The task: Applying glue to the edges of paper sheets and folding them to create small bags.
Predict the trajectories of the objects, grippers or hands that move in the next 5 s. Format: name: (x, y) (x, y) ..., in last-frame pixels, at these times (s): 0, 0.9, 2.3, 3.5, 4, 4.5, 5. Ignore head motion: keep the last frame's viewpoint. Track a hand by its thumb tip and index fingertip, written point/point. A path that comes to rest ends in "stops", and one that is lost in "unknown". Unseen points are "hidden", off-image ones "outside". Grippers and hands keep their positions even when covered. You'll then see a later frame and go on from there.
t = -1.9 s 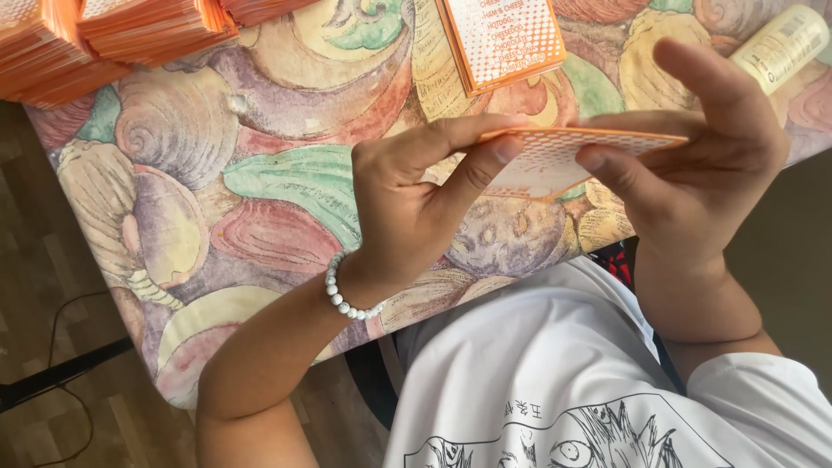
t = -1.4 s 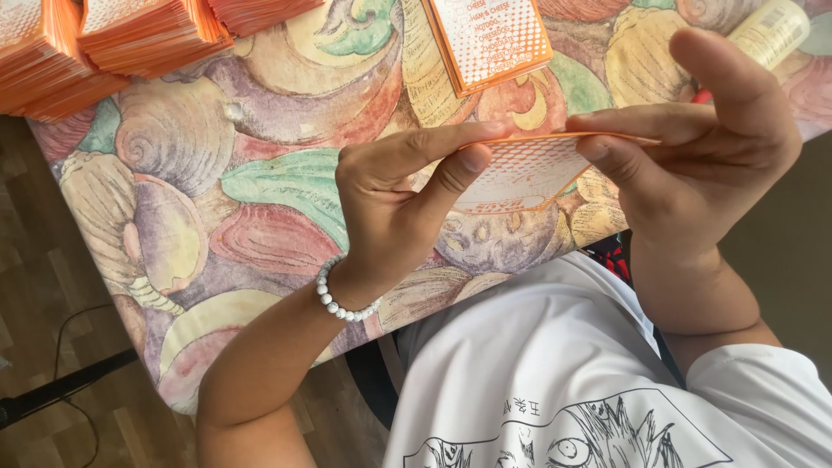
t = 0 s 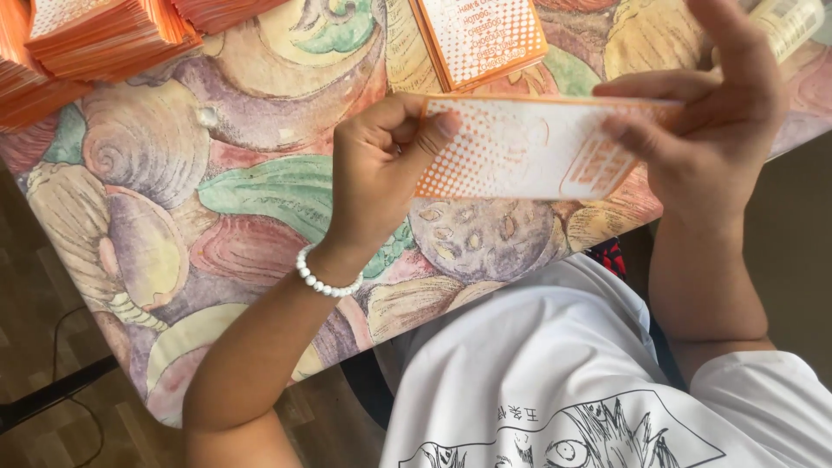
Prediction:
orange and white printed paper bag: (536, 147) (538, 124) (532, 166) (604, 154) hidden hidden hidden
orange and white printed paper bag: (484, 32) (484, 32) (484, 32) (484, 32) (484, 32) (477, 5) outside
left hand: (454, 118)/(447, 143) (436, 105)/(438, 102) (475, 239)/(476, 185) (526, 290)/(547, 238) (461, 189)/(462, 153) (474, 144)/(469, 76) (448, 114)/(451, 45)
right hand: (603, 121)/(701, 3) (624, 56)/outside (590, 85)/(568, 96) (654, 176)/(714, 119) outside (518, 37)/outside (604, 3)/(601, 24)

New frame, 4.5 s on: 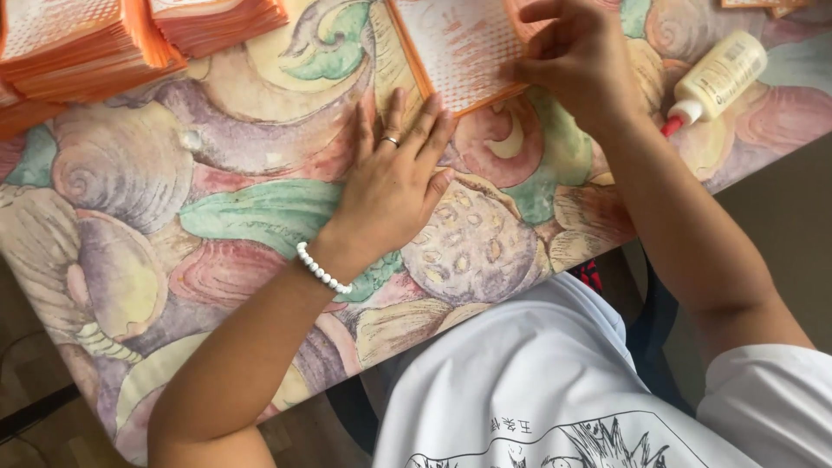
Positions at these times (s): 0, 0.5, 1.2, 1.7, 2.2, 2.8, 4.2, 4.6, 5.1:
orange and white printed paper bag: (462, 45) (509, 52) (476, 141) (477, 147) (466, 164) (432, 180) (409, 209) stops
glue bottle with red nozzle: (718, 78) (718, 78) (704, 88) (712, 77) (689, 160) (565, 200) (528, 217) (533, 214) (577, 188)
left hand: (457, 171)/(452, 108) (432, 142)/(438, 82) (443, 207)/(450, 165) (450, 211)/(450, 166) (454, 220)/(454, 162) stops
right hand: (496, 71)/(519, 27) (577, 47)/(575, 66) (685, 75)/(709, 52) (683, 59)/(702, 76) (677, 133)/(727, 118) (532, 195)/(558, 184) (512, 198)/(534, 198) (520, 197)/(540, 196) (571, 162)/(594, 160)

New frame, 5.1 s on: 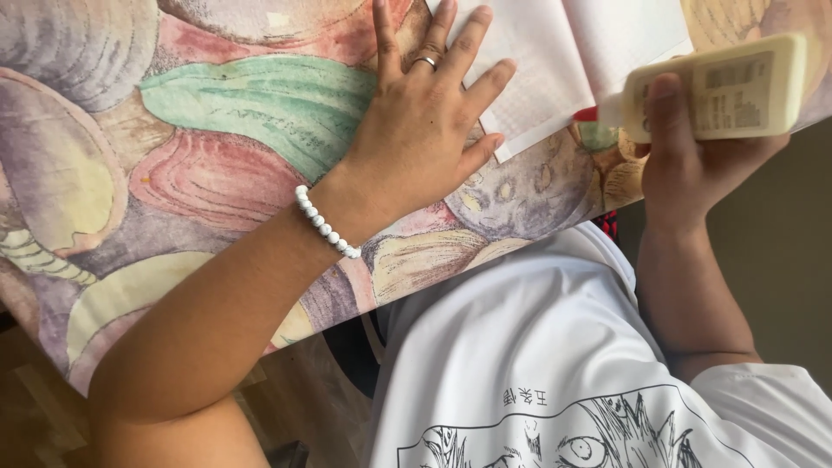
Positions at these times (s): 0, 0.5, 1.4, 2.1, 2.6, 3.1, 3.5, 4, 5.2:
orange and white printed paper bag: (572, 52) (573, 57) (572, 59) (583, 54) (578, 27) (590, 39) (584, 47) (584, 51) (587, 54)
glue bottle with red nozzle: (705, 92) (731, 86) (672, 101) (760, 77) outside (753, 107) (686, 125) (671, 129) (787, 84)
left hand: (503, 138)/(511, 64) (504, 139)/(511, 63) (500, 140)/(509, 64) (511, 140)/(514, 66) (557, 110)/(602, 88) (535, 132)/(553, 102) (529, 135)/(552, 99) stops
right hand: (671, 70)/(694, 73) (699, 64)/(742, 40) (630, 86)/(649, 95) (731, 58)/(773, 62) outside/(816, 42) (685, 110)/(716, 88) (614, 130)/(656, 107) (602, 128)/(638, 111) (764, 62)/(773, 63)

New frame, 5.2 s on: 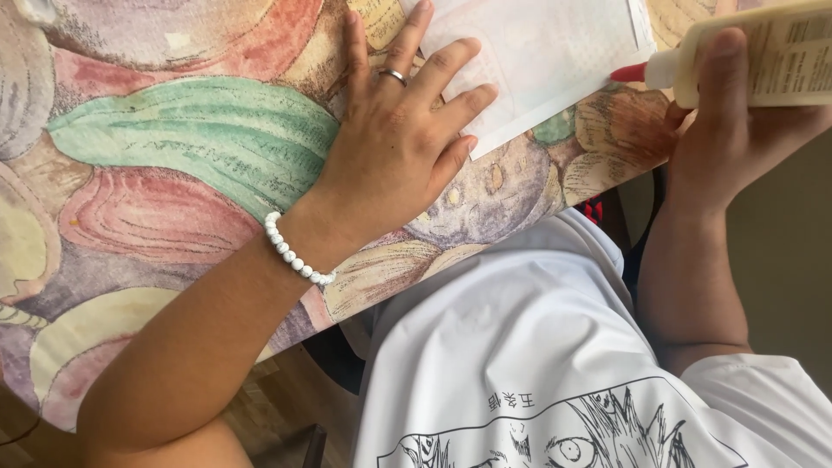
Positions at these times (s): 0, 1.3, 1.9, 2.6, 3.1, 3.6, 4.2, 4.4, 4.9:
orange and white printed paper bag: (526, 42) (531, 40) (527, 36) (503, 12) (529, 1) (636, 30) (598, 262) (618, 172) (587, 116)
glue bottle with red nozzle: (751, 60) (786, 49) (787, 58) outside outside stops
left hand: (474, 138)/(492, 95) (472, 139)/(491, 96) (472, 139)/(491, 98) (469, 135)/(481, 107) (460, 129)/(486, 116) (373, 14)/(424, 81) (525, 196)/(521, 217) (499, 143)/(509, 150) (481, 151)/(490, 104)
right hand: (732, 30)/(748, 27) (784, 14)/(822, 4) (765, 21)/(781, 42) unknown

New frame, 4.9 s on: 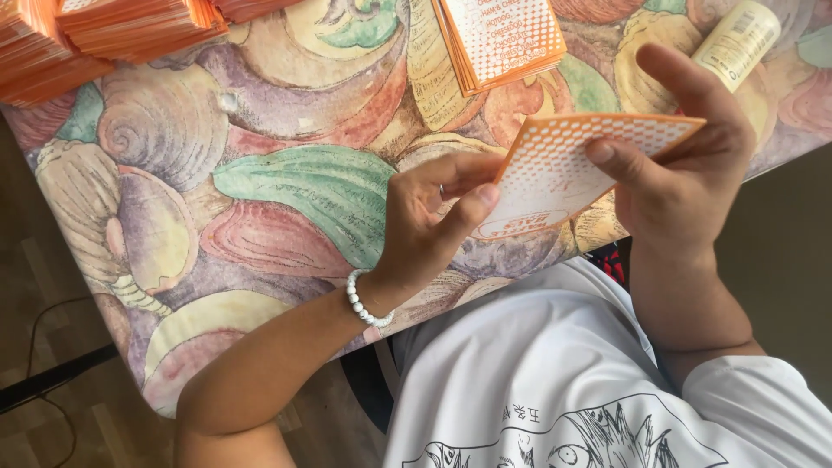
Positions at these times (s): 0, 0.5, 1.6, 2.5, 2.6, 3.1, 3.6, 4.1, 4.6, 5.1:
orange and white printed paper bag: (572, 169) (579, 184) (555, 186) (561, 191) (573, 165) (552, 137) (559, 138) (556, 143) (558, 140) (534, 134)
left hand: (499, 186)/(506, 160) (531, 187)/(539, 157) (492, 149)/(502, 133) (537, 172)/(515, 190) (513, 146)/(502, 177) (474, 119)/(474, 77) (474, 109)/(475, 107) (472, 109)/(476, 109) (486, 193)/(489, 135) (478, 214)/(483, 144)
right hand: (594, 148)/(655, 56) (612, 163)/(710, 76) (640, 130)/(735, 62) (559, 145)/(587, 42) (593, 152)/(606, 18) (610, 132)/(671, 35) (645, 93)/(708, 28) (642, 94)/(702, 32) (590, 75)/(583, 46) (508, 132)/(498, 111)

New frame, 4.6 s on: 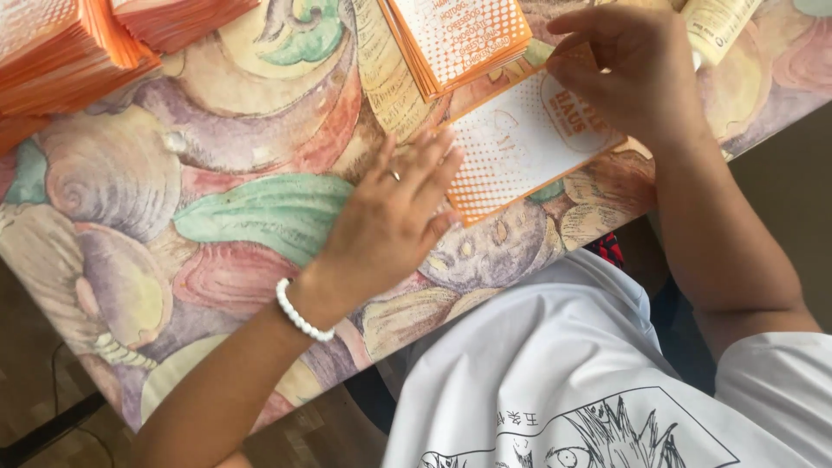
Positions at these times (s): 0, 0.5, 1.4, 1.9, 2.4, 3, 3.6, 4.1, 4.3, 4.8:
orange and white printed paper bag: (533, 140) (506, 137) (531, 139) (576, 171) hidden hidden hidden hidden hidden hidden
orange and white printed paper bag: (462, 32) (462, 32) (462, 32) (462, 32) (462, 32) (448, 7) (530, 21) (461, 85) (458, 73) (467, 106)
left hand: (460, 209)/(457, 146) (455, 230)/(453, 153) (466, 223)/(459, 160) (533, 300)/(555, 261) (510, 281)/(512, 252) (454, 181)/(437, 101) (432, 150)/(407, 84) (431, 149)/(453, 110) (434, 160)/(440, 121) (464, 195)/(470, 150)
right hand: (562, 62)/(551, 31) (478, 136)/(465, 114) (591, 52)/(572, 60) (593, 240)/(651, 161) (676, 33)/(695, 18) (498, 43)/outside (604, 1)/(582, 38) (476, 200)/(486, 121) (483, 167)/(498, 103) (541, 87)/(540, 82)

